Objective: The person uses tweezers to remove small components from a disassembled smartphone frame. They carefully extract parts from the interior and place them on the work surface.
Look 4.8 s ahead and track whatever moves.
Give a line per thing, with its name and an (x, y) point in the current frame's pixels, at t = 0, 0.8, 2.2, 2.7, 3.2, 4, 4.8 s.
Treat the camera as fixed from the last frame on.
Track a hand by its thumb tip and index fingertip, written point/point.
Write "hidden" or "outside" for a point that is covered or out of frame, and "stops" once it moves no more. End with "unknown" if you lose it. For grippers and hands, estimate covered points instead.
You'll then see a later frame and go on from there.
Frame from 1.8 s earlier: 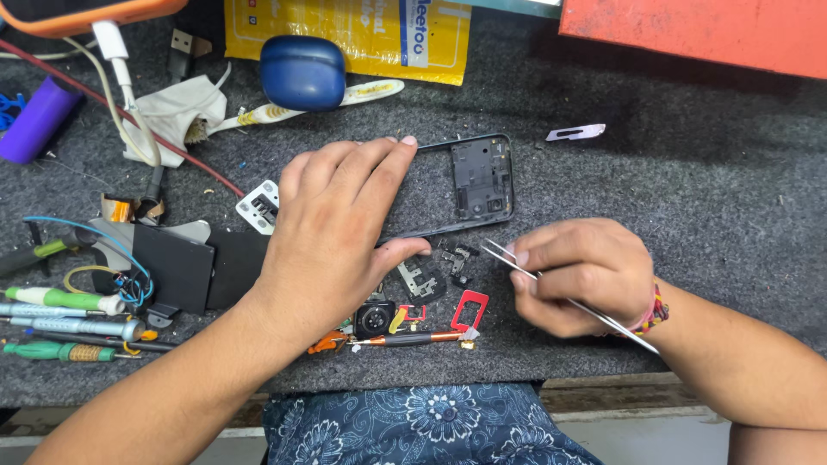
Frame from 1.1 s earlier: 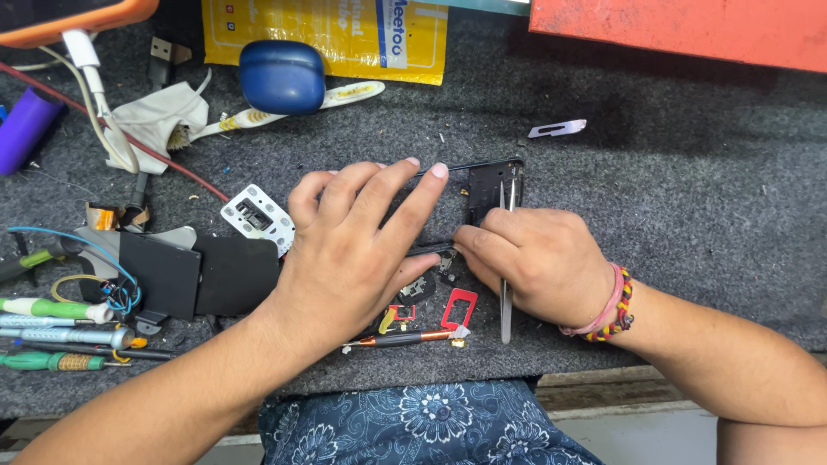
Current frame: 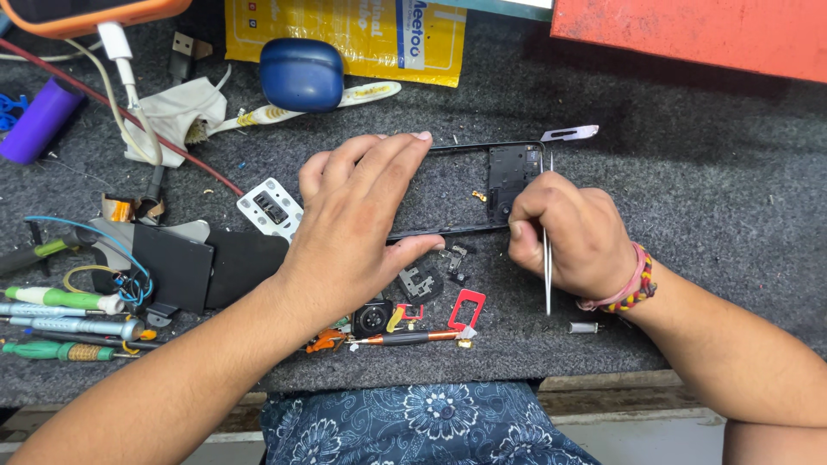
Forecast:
black smartphone frame: (439, 191) (448, 204) (457, 188) (453, 186) (446, 178) (440, 177) (438, 175)
metal tweezers: (547, 236) (511, 253) (525, 258) (603, 242) (583, 231) (574, 206) (636, 184)
left hand: (439, 251)/(424, 136) (444, 263)/(443, 154) (431, 254)/(427, 142) (429, 254)/(425, 141) (408, 247)/(417, 138) (438, 233)/(429, 135) (435, 232)/(432, 138)
right hand: (512, 221)/(521, 213) (466, 249)/(466, 233) (481, 247)/(492, 241) (560, 211)/(555, 214) (547, 241)/(560, 235) (533, 210)/(538, 196) (589, 160)/(581, 161)

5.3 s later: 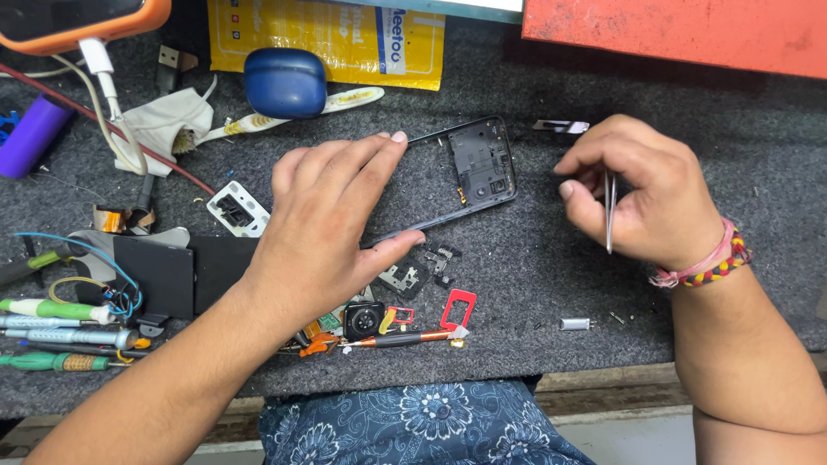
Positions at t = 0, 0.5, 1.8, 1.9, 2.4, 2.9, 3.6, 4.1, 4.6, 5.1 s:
black smartphone frame: (416, 183) (413, 188) (428, 208) (427, 208) (412, 254) (429, 256) (419, 250) (385, 256) (387, 260) (403, 266)
metal tweezers: (609, 198) (564, 209) (554, 216) (543, 218) (521, 234) (586, 235) (514, 253) (552, 232) (532, 245) (531, 235)
left hand: (417, 243)/(398, 138) (415, 245)/(405, 152) (342, 248)/(375, 140) (342, 252)/(376, 136) (438, 280)/(389, 141) (463, 306)/(383, 148) (414, 263)/(412, 148) (460, 287)/(404, 175) (468, 301)/(400, 176) (457, 278)/(400, 178)
right hand: (574, 188)/(578, 179) (515, 210)/(518, 178) (508, 228)/(517, 198) (499, 221)/(505, 197) (481, 239)/(480, 219) (538, 202)/(521, 204) (473, 251)/(475, 230) (538, 209)/(522, 223) (490, 241)/(499, 228) (483, 229)/(490, 215)

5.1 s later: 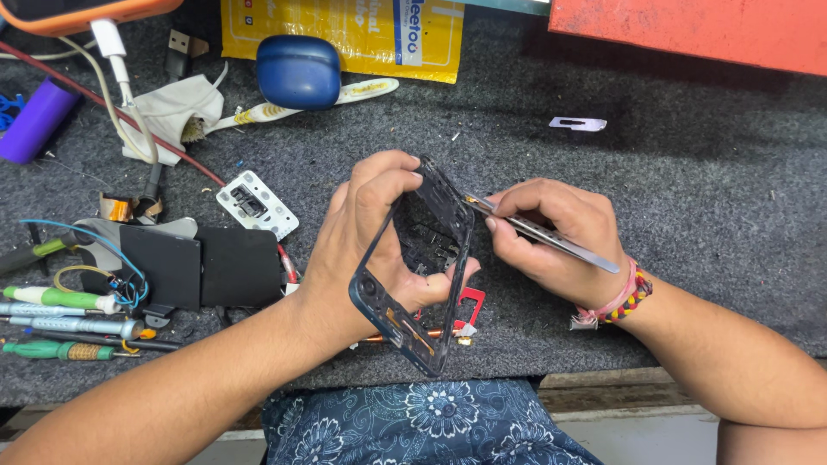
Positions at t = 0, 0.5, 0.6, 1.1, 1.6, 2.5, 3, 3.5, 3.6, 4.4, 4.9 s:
black smartphone frame: (413, 265) (415, 265) (410, 263) (403, 259) (414, 256) (414, 255) (405, 245) (408, 246) (409, 247) (396, 240) (396, 245)
left hand: (468, 278)/(413, 176) (464, 275)/(417, 181) (461, 269)/(414, 178) (461, 272)/(413, 174) (468, 272)/(422, 181) (472, 264)/(423, 172) (458, 266)/(419, 166) (455, 268)/(426, 161) (455, 267)/(427, 163) (461, 269)/(423, 159) (450, 277)/(431, 168)

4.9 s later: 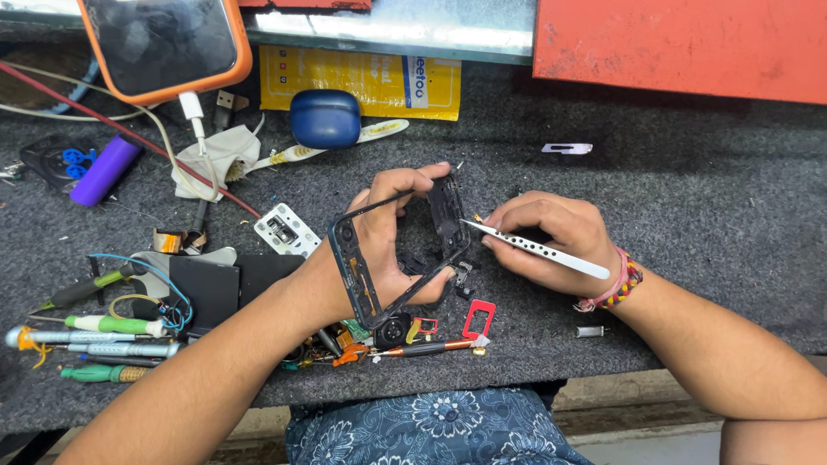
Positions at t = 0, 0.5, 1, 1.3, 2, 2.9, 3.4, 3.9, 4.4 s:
black smartphone frame: (399, 252) (399, 252) (403, 256) (402, 257) (411, 265) (403, 259) (403, 262) stops
metal tweezers: (535, 248) (534, 245) (531, 251) (528, 252) (518, 248) (539, 242) (544, 247) (547, 250) (538, 261)
left hand: (449, 280)/(426, 183) (446, 280)/(424, 183) (447, 281)/(425, 187) (448, 280)/(424, 188) (450, 290)/(435, 199) (448, 290)/(434, 192) stops
right hand: (492, 245)/(503, 230) (487, 241)/(499, 226) (484, 247)/(496, 239) (481, 248)/(494, 240) (475, 237)/(491, 233) (498, 263)/(496, 233) (505, 256)/(513, 245) (502, 253)/(512, 243) (497, 258)/(503, 245)

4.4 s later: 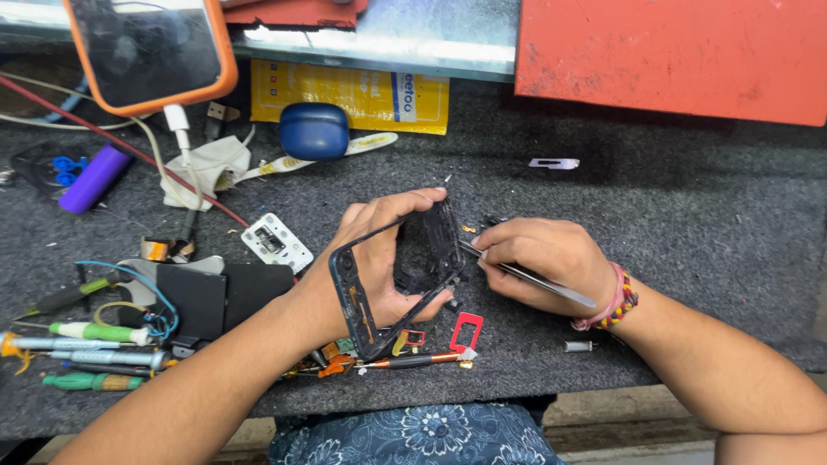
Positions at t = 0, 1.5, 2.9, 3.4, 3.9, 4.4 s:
black smartphone frame: (397, 279) (373, 226) (385, 264) (397, 277) stops
metal tweezers: (529, 275) (546, 300) (554, 247) (546, 248) (570, 230) (568, 243)
left hand: (445, 302)/(427, 202) (424, 291)/(427, 194) (436, 307)/(433, 202) (445, 309)/(446, 211) (450, 304)/(446, 207) (452, 293)/(435, 192)
right hand: (488, 271)/(493, 259) (494, 295)/(502, 288) (506, 260)/(514, 252) (504, 260)/(508, 256) (516, 239)/(526, 236) (528, 226)/(519, 247)

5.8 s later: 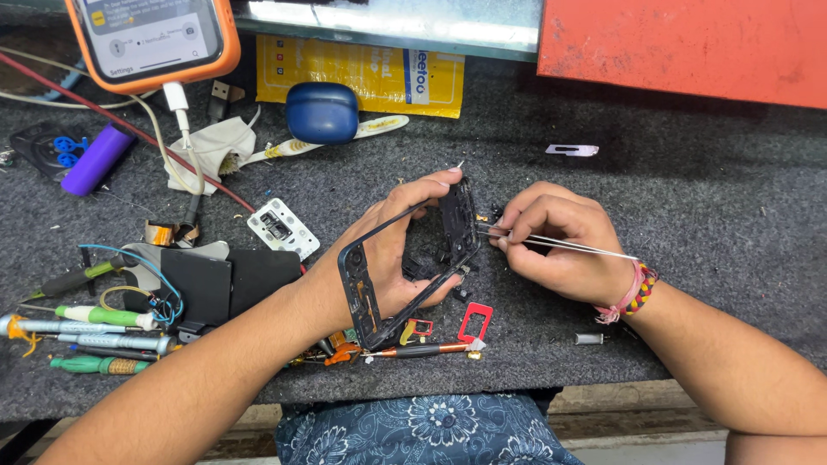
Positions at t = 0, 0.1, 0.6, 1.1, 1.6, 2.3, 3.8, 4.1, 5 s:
black smartphone frame: (408, 264) (409, 263) (408, 264) (413, 264) (410, 260) (406, 255) (410, 271) (411, 273) (420, 281)
metal tweezers: (556, 243) (555, 242) (551, 251) (536, 266) (519, 276) (508, 272) (550, 259) (551, 249) (549, 223)
right hand: (506, 244)/(518, 242) (505, 245)/(519, 243) (503, 250)/(513, 245) (489, 259)/(501, 253) (480, 258)/(488, 255) (483, 257)/(477, 251) (498, 257)/(509, 246) (501, 253)/(516, 234) (499, 231)/(528, 221)

